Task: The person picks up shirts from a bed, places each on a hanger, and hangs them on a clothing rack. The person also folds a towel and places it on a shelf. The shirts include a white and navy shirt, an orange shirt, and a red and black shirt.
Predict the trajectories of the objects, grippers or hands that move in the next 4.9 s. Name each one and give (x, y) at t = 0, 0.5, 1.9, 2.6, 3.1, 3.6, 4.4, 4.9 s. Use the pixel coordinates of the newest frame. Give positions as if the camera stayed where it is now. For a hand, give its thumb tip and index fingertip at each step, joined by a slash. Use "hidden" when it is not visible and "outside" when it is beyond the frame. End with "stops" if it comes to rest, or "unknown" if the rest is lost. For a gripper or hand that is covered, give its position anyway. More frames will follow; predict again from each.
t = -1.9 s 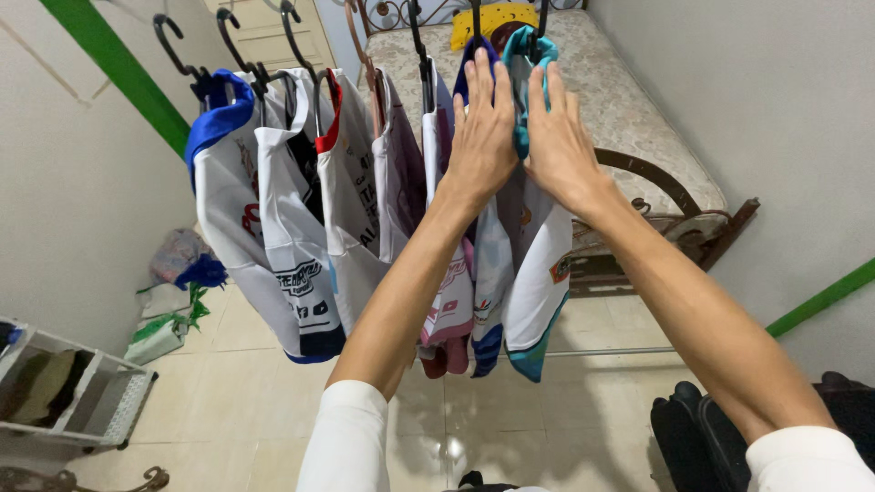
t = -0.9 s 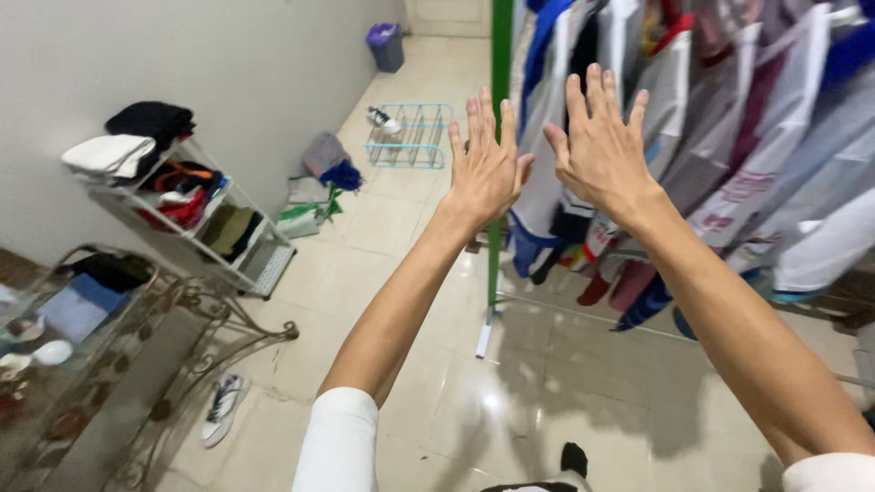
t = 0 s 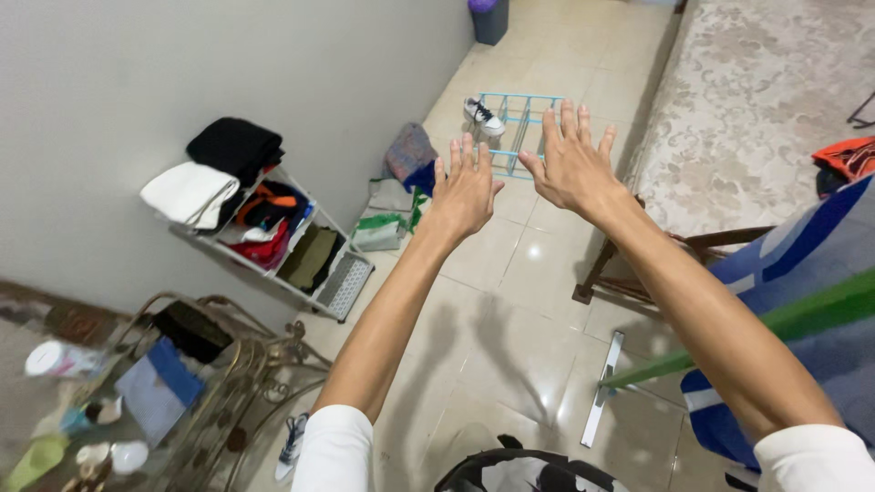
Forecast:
white and navy jersey shirt: hidden outside outside outside outside (823, 52) outside outside
left hand: (501, 185)/(480, 145) (519, 71)/(527, 37) (838, 15)/outside (773, 190)/(811, 195) (791, 158)/(839, 157) outside outside outside
right hand: (525, 156)/(553, 110) (565, 31)/(605, 7) outside (799, 211)/(838, 222) (823, 184)/(831, 192) outside outside outside

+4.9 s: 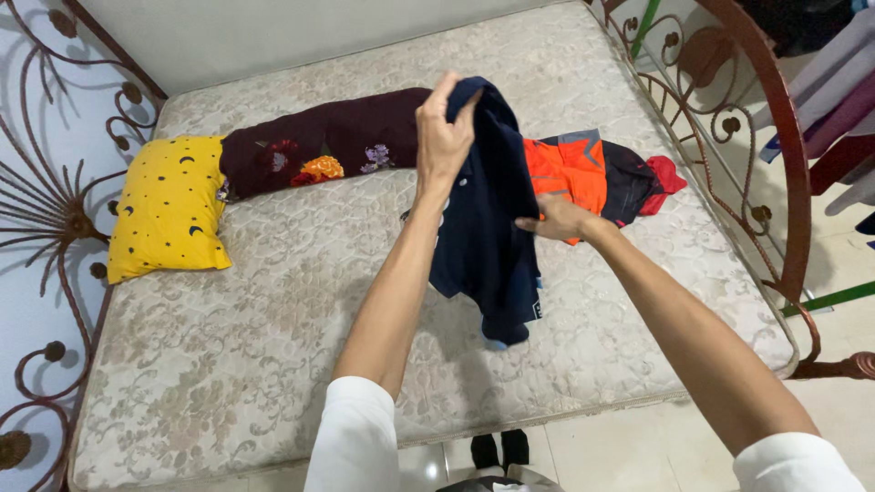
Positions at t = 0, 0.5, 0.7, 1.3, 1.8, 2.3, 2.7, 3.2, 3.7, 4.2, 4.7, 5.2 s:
white and navy jersey shirt: (485, 219) (434, 204) (408, 205) (457, 193) (447, 214) (475, 225) (458, 226) (392, 246) (421, 233) (434, 251) (380, 260) (329, 305)
left hand: (474, 91)/(470, 82) (288, 108)/(285, 116) (402, 158)/(405, 156) (415, 205)/(412, 183) (380, 171)/(384, 162) (369, 223)/(345, 193) (376, 192)/(355, 166) (366, 138)/(353, 140) (325, 161)/(318, 167) (343, 239)/(328, 221) (270, 191)/(273, 188) (224, 212)/(211, 214)
right hand: (518, 224)/(522, 209) (508, 143)/(504, 138) (492, 135)/(491, 135) (491, 105)/(485, 113) (523, 138)/(530, 133) (610, 102)/(626, 98) (622, 132)/(643, 118) (429, 189)/(428, 181) (438, 147)/(442, 141) (466, 143)/(466, 138) (446, 136)/(467, 133) (435, 178)/(446, 167)

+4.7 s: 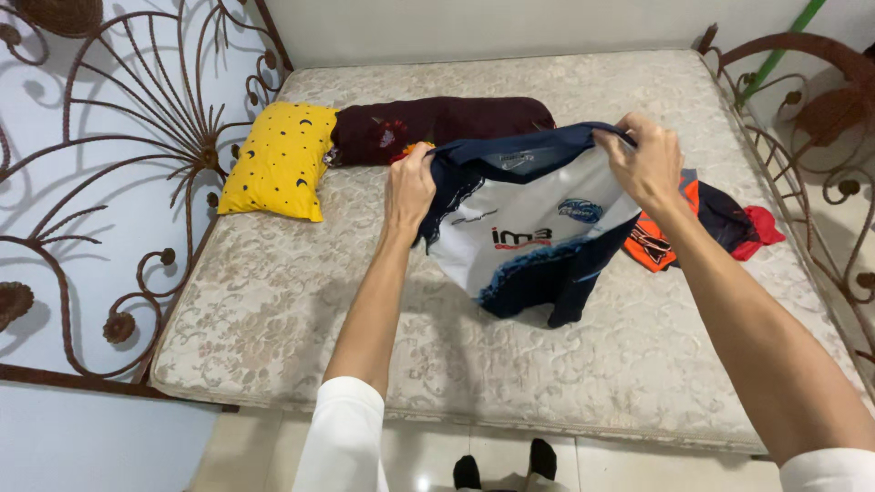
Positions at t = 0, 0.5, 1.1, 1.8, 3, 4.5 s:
white and navy jersey shirt: (526, 225) (494, 245) (483, 279) (489, 320) (492, 345) (492, 345)
left hand: (430, 154)/(432, 152) (396, 161)/(385, 161) (380, 177)/(369, 175) (391, 255)/(384, 259) (446, 279)/(439, 259) (492, 219)/(499, 201)
right hand: (596, 135)/(613, 136) (584, 167)/(593, 161) (583, 175)/(587, 176) (577, 241)/(574, 256) (484, 276)/(505, 252) (551, 239)/(566, 210)

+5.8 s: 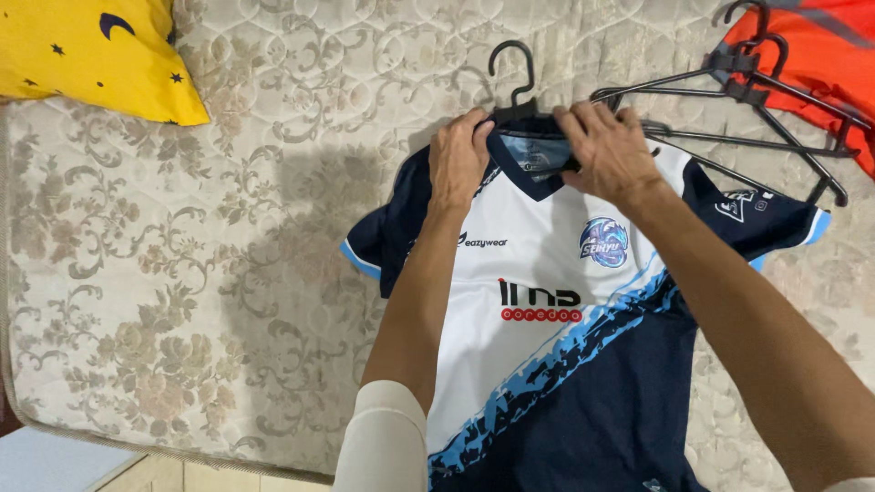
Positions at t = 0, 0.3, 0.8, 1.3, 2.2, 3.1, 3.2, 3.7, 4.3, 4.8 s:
white and navy jersey shirt: (547, 307) (542, 305) (548, 304) (546, 302) (547, 301) (550, 299) (549, 301) (554, 280) hidden hidden
black plastic hanger: (517, 118) (504, 129) (493, 127) (490, 126) (502, 128) (565, 118) (567, 119) (588, 51) hidden hidden
left hand: (488, 121)/(483, 114) (488, 133)/(477, 122) (472, 133)/(461, 123) (471, 132)/(466, 115) (478, 136)/(470, 128) (487, 154)/(482, 135) (491, 149)/(487, 135) (474, 106)/(458, 61) unknown
right hand: (569, 180)/(564, 110) (534, 200)/(540, 135) (589, 164)/(618, 174) (600, 165)/(620, 155) (548, 215)/(537, 195) (572, 96)/(574, 94) (567, 97)/(576, 86) (705, 108)/(720, 37) unknown

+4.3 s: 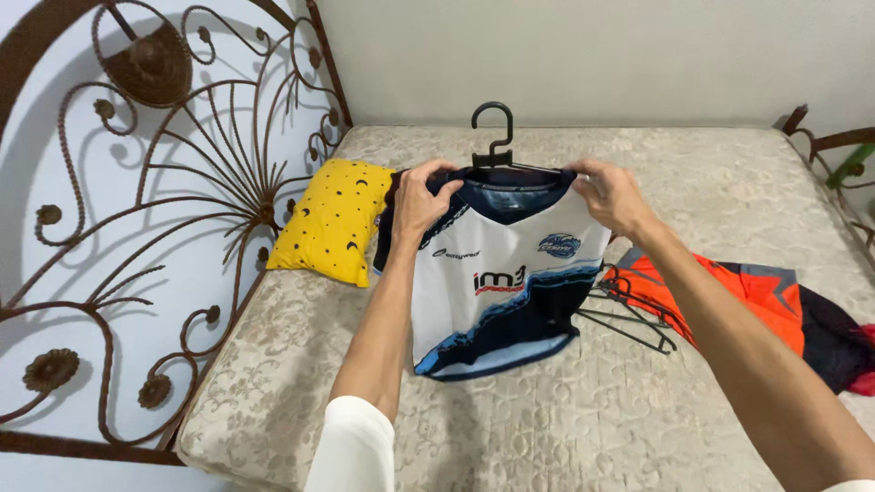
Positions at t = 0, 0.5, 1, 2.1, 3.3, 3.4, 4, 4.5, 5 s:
white and navy jersey shirt: (503, 271) (559, 261) (608, 291) outside hidden hidden hidden hidden outside
black plastic hanger: (494, 161) (550, 120) (651, 117) outside hidden hidden hidden hidden hidden
left hand: (459, 182)/(451, 166) (494, 150)/(492, 138) (574, 153)/(569, 140) outside unknown
right hand: (575, 185)/(566, 169) (655, 140)/(643, 116) (771, 220)/(800, 174) outside unknown

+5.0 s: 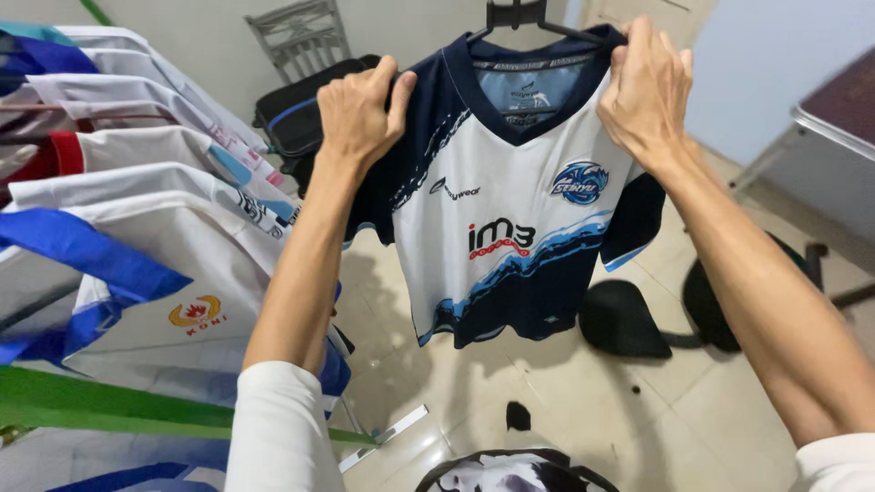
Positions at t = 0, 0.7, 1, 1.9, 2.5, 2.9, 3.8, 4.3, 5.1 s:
white and navy jersey shirt: (509, 202) (391, 70) (319, 10) outside outside outside outside outside hidden
black plastic hanger: (517, 16) outside outside outside outside outside hidden hidden hidden
left hand: (415, 81)/(391, 87) outside/(287, 5) (193, 31)/(188, 26) (19, 23)/outside outside outside (149, 50)/(108, 35) (366, 81)/(364, 66) (507, 234)/(537, 258)
right hand: (623, 60)/(624, 47) outside outside outside outside (117, 5)/(107, 7) (167, 31)/(119, 15) (333, 71)/(292, 63) (476, 228)/(449, 259)

